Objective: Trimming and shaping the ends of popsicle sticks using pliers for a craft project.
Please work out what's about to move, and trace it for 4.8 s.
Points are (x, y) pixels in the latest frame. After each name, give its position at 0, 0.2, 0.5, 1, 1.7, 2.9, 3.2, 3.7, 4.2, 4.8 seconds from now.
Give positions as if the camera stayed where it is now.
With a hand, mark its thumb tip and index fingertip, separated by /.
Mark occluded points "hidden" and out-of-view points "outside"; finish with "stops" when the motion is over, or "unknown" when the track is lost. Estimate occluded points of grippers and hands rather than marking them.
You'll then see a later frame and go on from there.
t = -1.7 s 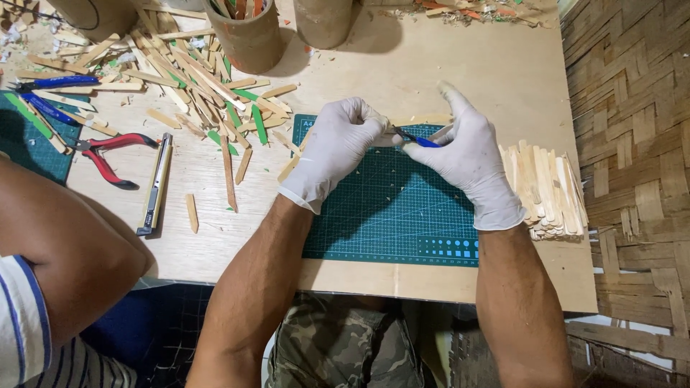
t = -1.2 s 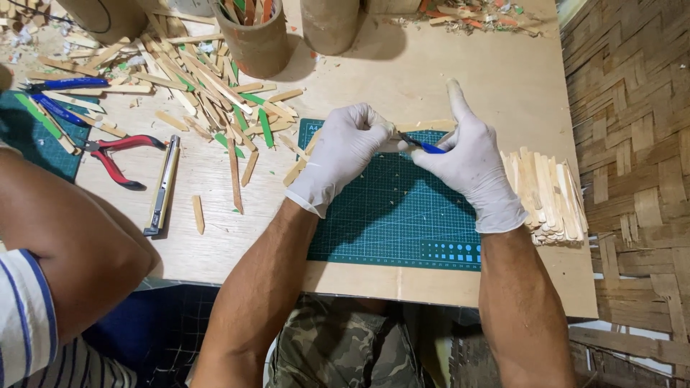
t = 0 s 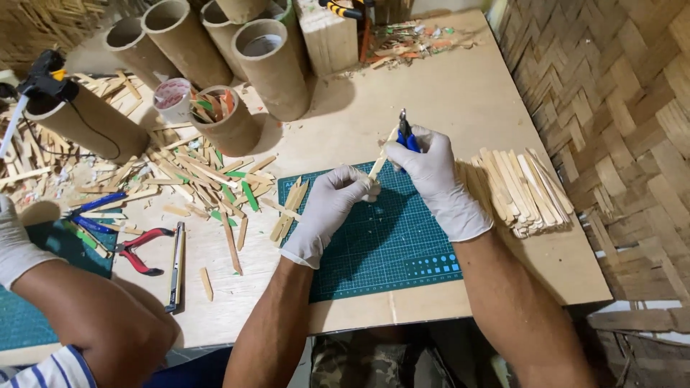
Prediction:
blue-handled cutting pliers: (405, 134) (402, 136) (402, 132) (388, 148) (393, 140) (354, 177) (340, 199) (382, 147) (381, 151) (463, 174)
pointed notched popsicle stick: (382, 158) (383, 154) (370, 143) (365, 139) (354, 134) (247, 111) (239, 110) (332, 121) (359, 136) (288, 205)
pointed notched popsicle stick: (382, 158) (383, 154) (370, 143) (365, 139) (378, 133) (335, 180) (323, 200) (332, 126) (359, 139) (445, 154)
left hand: (378, 182)/(378, 181) (379, 185)/(381, 182) (375, 171)/(377, 168) (374, 170)/(374, 163) (367, 163)/(365, 155) (270, 139)/(264, 129) (263, 137)/(260, 128) (346, 157)/(346, 150) (369, 171)/(365, 164) (287, 200)/(251, 207)
right hand: (386, 150)/(392, 152) (375, 148)/(383, 153) (366, 143)/(382, 147) (359, 157)/(370, 150) (370, 151)/(377, 149) (338, 196)/(342, 192) (329, 211)/(324, 203) (358, 159)/(360, 154) (355, 161)/(362, 160) (428, 182)/(435, 180)

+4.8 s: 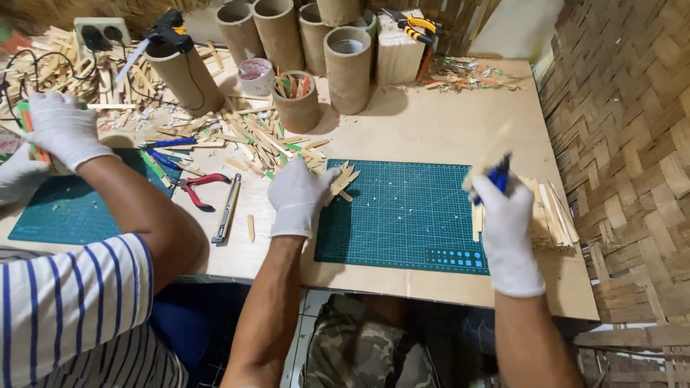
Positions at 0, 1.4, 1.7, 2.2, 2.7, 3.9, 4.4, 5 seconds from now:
blue-handled cutting pliers: (498, 176) (570, 201) (530, 185) (504, 197) (499, 178) (493, 182) (511, 171) (492, 139)
pointed notched popsicle stick: (487, 156) (419, 166) (424, 172) (424, 172) (420, 172) (423, 176) (423, 176) (416, 166)
plain wooden popsicle stick: hidden hidden hidden hidden hidden hidden (501, 199) (457, 164)
left hand: (339, 172)/(305, 173) (422, 168)/(426, 167) (428, 174)/(431, 171) (430, 174)/(433, 172) (426, 170)/(429, 167) (429, 173)/(429, 170) (429, 173)/(430, 174) (419, 163)/(420, 160)
right hand: (467, 177)/(474, 177) (546, 202)/(555, 198) (520, 196)/(514, 193) (503, 208)/(500, 209) (502, 198)/(500, 185) (497, 203)/(494, 183) (504, 190)/(504, 177) (469, 146)/(473, 122)

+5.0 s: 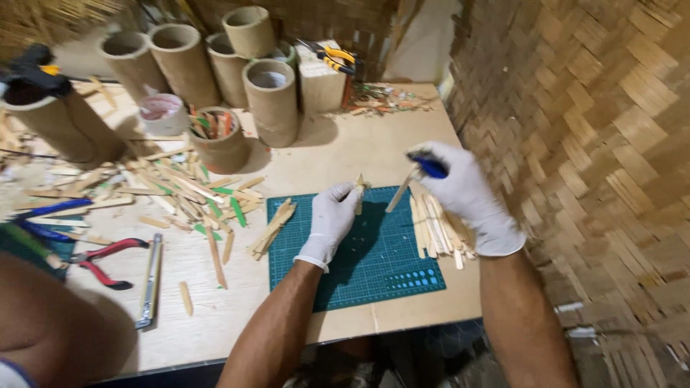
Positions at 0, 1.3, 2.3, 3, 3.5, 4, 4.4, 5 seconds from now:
blue-handled cutting pliers: (429, 165) (377, 185) (366, 193) (375, 181) (382, 175) (372, 198) (373, 196) (383, 178)
pointed notched popsicle stick: (359, 194) (350, 197) (320, 173) (323, 175) (337, 169) (332, 176) (329, 175) (338, 177)
plain wooden popsicle stick: (401, 191) (358, 191) (320, 173) (323, 175) (337, 169) (332, 176) (329, 175) (338, 177)
left hand: (362, 191)/(361, 188) (358, 201)/(360, 195) (328, 174)/(330, 168) (317, 170)/(320, 164) (333, 166)/(332, 158) (314, 161)/(317, 162) (313, 162)/(315, 160) (327, 169)/(327, 163)
right hand: (410, 173)/(409, 150) (361, 186)/(364, 159) (349, 191)/(354, 185) (347, 191)/(349, 183) (355, 180)/(363, 184) (364, 191)/(366, 190) (361, 189)/(363, 186) (363, 182)/(362, 186)

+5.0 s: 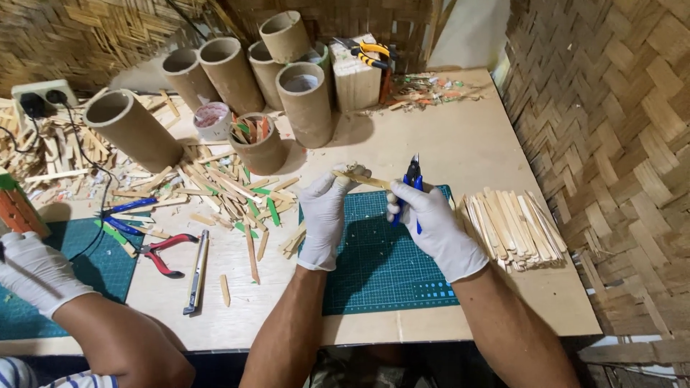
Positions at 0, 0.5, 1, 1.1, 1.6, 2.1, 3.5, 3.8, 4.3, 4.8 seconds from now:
blue-handled cutting pliers: (412, 180) (420, 185) (412, 191) (414, 191) (406, 188) (396, 199) (394, 199) stops
pointed notched popsicle stick: (363, 179) (381, 183) (387, 197) (388, 197) (366, 179) (367, 179) (372, 180) stops
plain wooden popsicle stick: (363, 179) (381, 183) (389, 196) (390, 196) (368, 175) (370, 175) stops
left hand: (350, 172)/(352, 165) (365, 186)/(367, 157) (381, 206)/(386, 198) (384, 204)/(386, 200) (364, 185)/(368, 194) (369, 187)/(373, 191) stops
right hand: (390, 183)/(389, 188) (396, 181)/(407, 184) (392, 190)/(399, 193) (391, 190)/(400, 193) (388, 197)/(394, 205) (388, 201)/(390, 188) (383, 195)/(387, 190) (380, 199)/(385, 189) (385, 199)/(386, 191) (387, 200)/(383, 192)

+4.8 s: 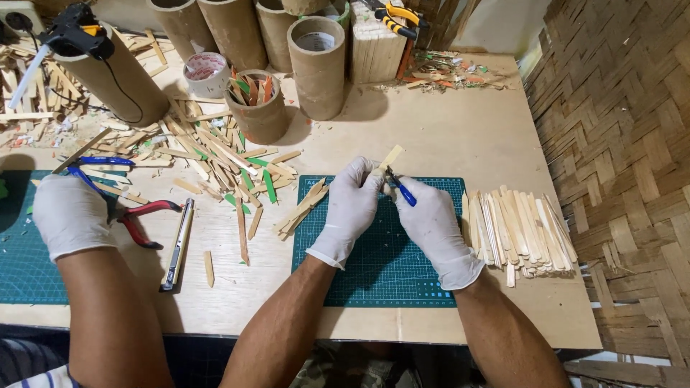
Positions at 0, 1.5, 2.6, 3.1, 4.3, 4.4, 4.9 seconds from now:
blue-handled cutting pliers: (402, 190) (413, 189) (423, 208) (418, 205) (434, 157) (428, 159) (419, 170)
pointed notched popsicle stick: (386, 163) (375, 159) (394, 198) (389, 196) (390, 167) (393, 166) (396, 170)
plain wooden popsicle stick: (389, 158) (379, 154) (400, 195) (394, 194) (394, 162) (395, 162) (398, 167)
left hand: (385, 172)/(390, 176) (376, 169)/(378, 174) (390, 200)/(394, 198) (382, 200)/(388, 204) (391, 175)/(390, 182) (394, 176)/(390, 181) (400, 182)/(393, 187)
right hand: (398, 188)/(394, 178) (401, 189)/(406, 175) (416, 219)/(411, 200) (407, 209)/(414, 203) (409, 162)/(413, 161) (399, 162)/(404, 160) (388, 184)/(389, 167)

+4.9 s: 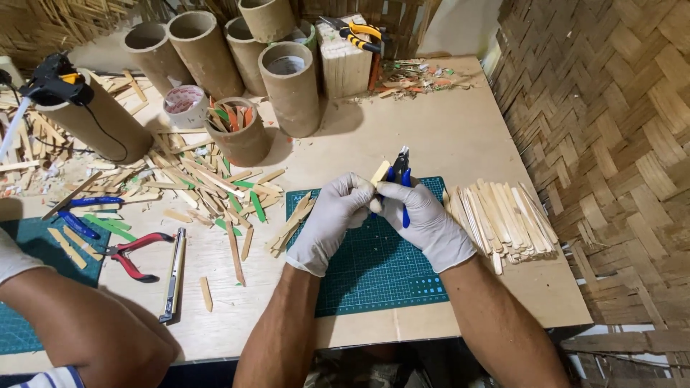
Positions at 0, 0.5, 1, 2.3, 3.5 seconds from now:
blue-handled cutting pliers: (400, 174) (406, 169) (418, 172) (442, 162) (436, 165)
pointed notched popsicle stick: (377, 177) (381, 179) (390, 192) (401, 195) (397, 198)
plain wooden popsicle stick: (379, 174) (383, 176) (391, 190) (360, 177) (344, 171)
left hand: (382, 187)/(376, 193) (383, 186)/(379, 194) (386, 196)/(383, 206) (365, 175)/(365, 171) (341, 168)/(349, 168)
right hand: (373, 190)/(371, 174) (379, 189)/(377, 171) (393, 180)/(391, 176) (416, 163)/(420, 155) (410, 168)/(412, 163)

